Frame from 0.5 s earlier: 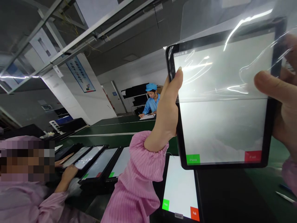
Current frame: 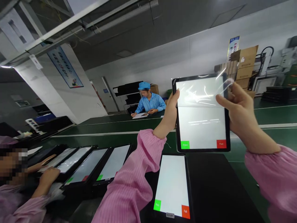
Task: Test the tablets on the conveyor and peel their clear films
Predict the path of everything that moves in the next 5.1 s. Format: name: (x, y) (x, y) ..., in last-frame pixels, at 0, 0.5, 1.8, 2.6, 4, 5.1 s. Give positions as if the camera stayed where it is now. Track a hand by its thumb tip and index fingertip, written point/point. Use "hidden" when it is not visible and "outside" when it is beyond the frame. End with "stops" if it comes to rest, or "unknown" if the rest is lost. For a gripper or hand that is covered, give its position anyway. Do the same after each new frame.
black tablet: (202, 113) (202, 126) (210, 142) (225, 127) (255, 115) (259, 120)
clear screen film: (202, 89) (201, 109) (208, 129) (226, 109) (256, 97) (251, 104)
left hand: (177, 88)/(176, 85) (183, 106)/(192, 109) (191, 125)/(202, 128) (217, 114)/(214, 113) (257, 111)/(245, 109) (254, 109)/(247, 111)
right hand: (212, 98)/(222, 80) (207, 112)/(211, 104) (217, 132)/(220, 125) (259, 133)/(248, 131) (270, 138)/(269, 133) (273, 138)/(269, 132)

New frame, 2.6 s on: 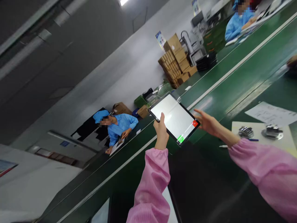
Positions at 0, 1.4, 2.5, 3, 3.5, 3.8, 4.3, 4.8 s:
black tablet: (174, 119) (191, 93) (194, 95) (194, 94) (194, 94) (194, 94) (194, 95) (191, 89)
clear screen film: (166, 105) (181, 81) (181, 88) (181, 87) (181, 87) (181, 87) (179, 87) (175, 81)
left hand: (162, 113)/(161, 112) (187, 91)/(182, 93) (184, 91)/(184, 94) (185, 91)/(185, 94) (184, 90)/(185, 94) (184, 90)/(185, 95) (181, 90)/(183, 95) (170, 89)/(175, 88)
right hand: (194, 111)/(190, 111) (205, 107)/(206, 100) (206, 107)/(205, 101) (206, 107)/(204, 101) (207, 106)/(205, 100) (209, 106)/(204, 99) (211, 108)/(205, 97) (211, 114)/(208, 95)

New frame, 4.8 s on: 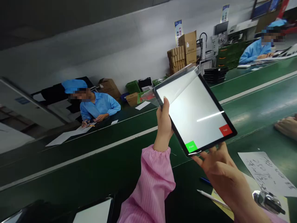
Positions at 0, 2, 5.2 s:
black tablet: (195, 111) outside outside
clear screen film: (175, 85) (149, 178) outside
left hand: (164, 95)/(172, 96) (127, 191)/(130, 178) outside
right hand: (210, 166)/(213, 126) (197, 212)/(191, 198) outside

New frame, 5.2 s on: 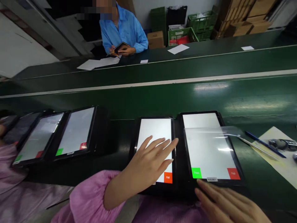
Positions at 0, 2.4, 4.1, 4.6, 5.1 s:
clear screen film: (155, 149) (155, 149) (152, 170) (155, 155) (155, 155)
left hand: (168, 158)/(177, 144) (119, 177)/(128, 168) (134, 190)/(134, 185) (126, 156)/(131, 147) (128, 172)/(131, 158)
right hand: (218, 208)/(197, 194) (165, 129)/(166, 134) (178, 170)/(163, 165) unknown

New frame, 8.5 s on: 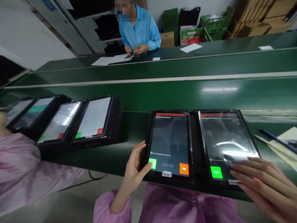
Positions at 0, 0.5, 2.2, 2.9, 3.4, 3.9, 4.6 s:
black tablet: (225, 145) (225, 145) (225, 145) (225, 145) (225, 145) (225, 113) (212, 91)
black tablet: (170, 144) (170, 144) (170, 144) (170, 144) (170, 144) (166, 110) (181, 89)
black tablet tray: (198, 147) (198, 147) (198, 147) (198, 147) (198, 147) (193, 114) (196, 91)
clear screen film: (225, 145) (225, 145) (225, 145) (225, 145) (225, 145) (225, 113) (212, 91)
clear screen film: (170, 144) (170, 144) (170, 144) (170, 144) (170, 144) (166, 110) (181, 89)
left hand: (150, 161)/(145, 147) (148, 136)/(149, 131) (170, 122)/(167, 113) (183, 132)/(180, 120) (178, 139)/(177, 127) (136, 104)/(149, 105) (191, 158)/(187, 153)
right hand: (244, 184)/(228, 174) (228, 168)/(218, 162) unknown

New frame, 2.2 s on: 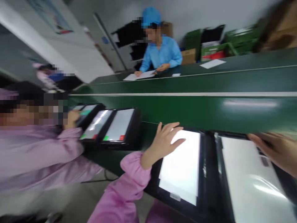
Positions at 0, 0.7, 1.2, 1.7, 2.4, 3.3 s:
black tablet: (253, 180) (253, 180) (253, 180) (254, 140) (237, 109) (237, 109)
black tablet: (181, 166) (181, 166) (181, 166) (182, 126) (200, 105) (200, 105)
black tablet tray: (211, 173) (211, 173) (211, 173) (212, 135) (216, 109) (216, 109)
clear screen film: (253, 180) (253, 180) (253, 180) (254, 140) (237, 109) (237, 109)
clear screen film: (181, 166) (181, 166) (181, 166) (182, 126) (200, 105) (200, 105)
clear screen film: hidden hidden hidden (256, 203) (256, 203) (234, 145)
left hand: (185, 140)/(182, 129) (198, 153)/(196, 140) (193, 160)/(192, 146) (155, 119)/(165, 119) (206, 187)/(202, 180) (214, 122)/(211, 124)

